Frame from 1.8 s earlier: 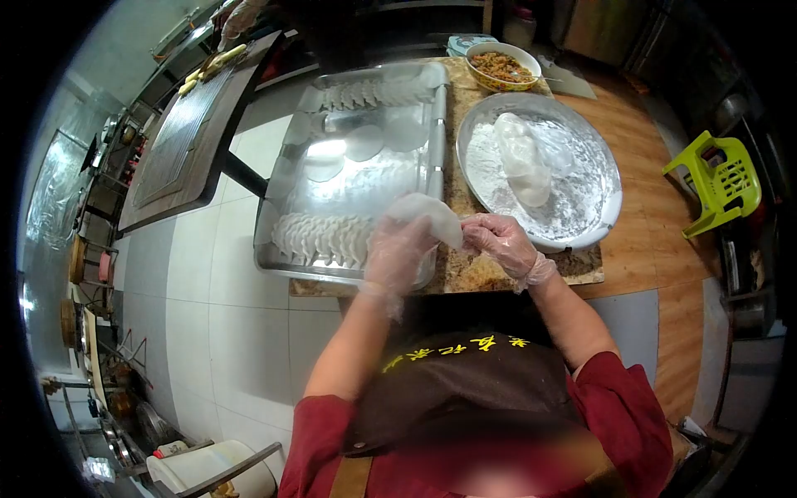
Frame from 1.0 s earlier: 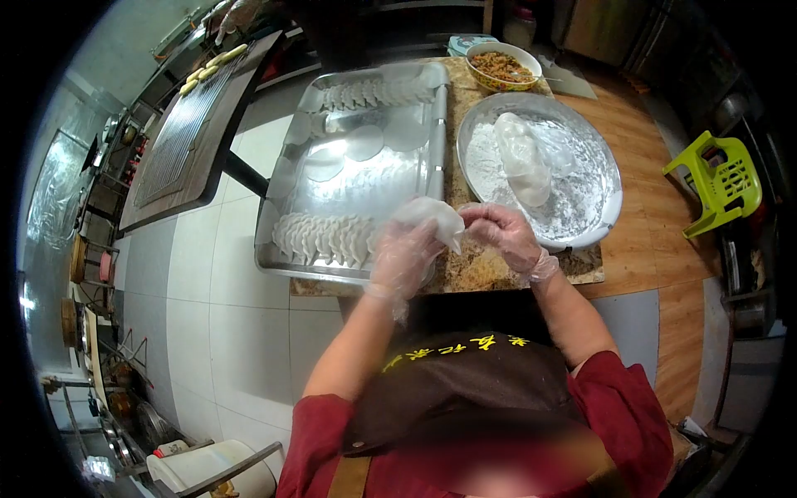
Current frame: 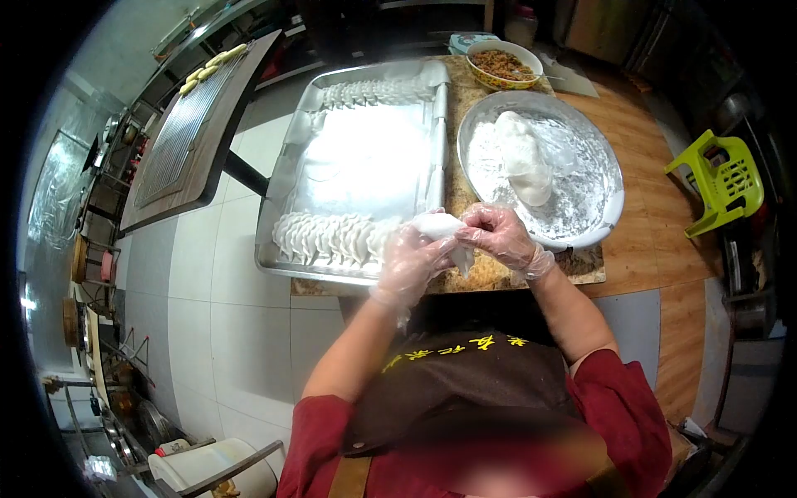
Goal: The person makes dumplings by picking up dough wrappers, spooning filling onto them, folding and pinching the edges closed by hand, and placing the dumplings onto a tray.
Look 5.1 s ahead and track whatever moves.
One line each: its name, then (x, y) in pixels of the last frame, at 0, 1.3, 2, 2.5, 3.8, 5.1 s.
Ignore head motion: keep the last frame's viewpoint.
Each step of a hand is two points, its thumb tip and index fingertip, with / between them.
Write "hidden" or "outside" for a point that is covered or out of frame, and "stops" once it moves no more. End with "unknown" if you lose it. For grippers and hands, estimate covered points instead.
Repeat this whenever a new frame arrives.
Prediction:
white folded dumpling: (446, 233) (456, 255) (459, 263) (461, 286) (404, 223) (414, 240)
left hand: (451, 242)/(447, 220) (456, 255)/(456, 225) (456, 259)/(449, 221) (459, 274)/(454, 226) (387, 226)/(395, 218) (366, 229)/(375, 217)
right hand: (462, 234)/(458, 229) (463, 236)/(458, 238) (469, 230)/(455, 237) (458, 250)/(455, 250) (414, 242)/(419, 199) (637, 188)/(631, 194)

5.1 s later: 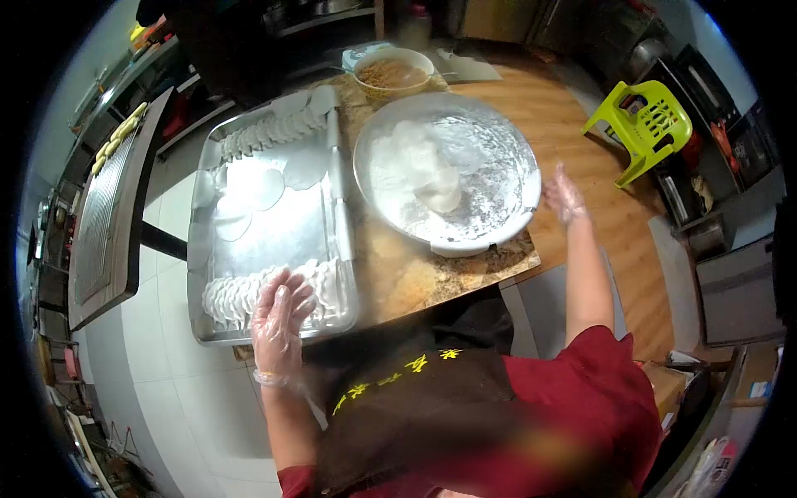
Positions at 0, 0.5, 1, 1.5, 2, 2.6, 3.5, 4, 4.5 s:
round white dough wrapper: (532, 189) (541, 189) (400, 234) (317, 178) (348, 100) (356, 89) (373, 73) (364, 82) (337, 193)
metal spoon: (424, 75) (424, 75) (424, 75) (424, 75) (417, 64) (409, 72) (403, 65) (420, 75) (420, 75)
left hand: (277, 290)/(285, 273) (303, 277)/(310, 261) (314, 210)/(362, 202) (268, 169)/(322, 158) (315, 93)/(349, 88) (328, 80)/(359, 76) (356, 76)/(376, 58) (329, 84)/(362, 73) (299, 193)/(340, 171)
right hand: (553, 163)/(548, 169) (549, 176)/(547, 175) (412, 203)/(405, 200) (429, 72)/(433, 68) (435, 67)/(439, 66) (419, 69)/(418, 73) (411, 67)/(416, 68) (400, 75)/(396, 76) (359, 184)/(358, 175)

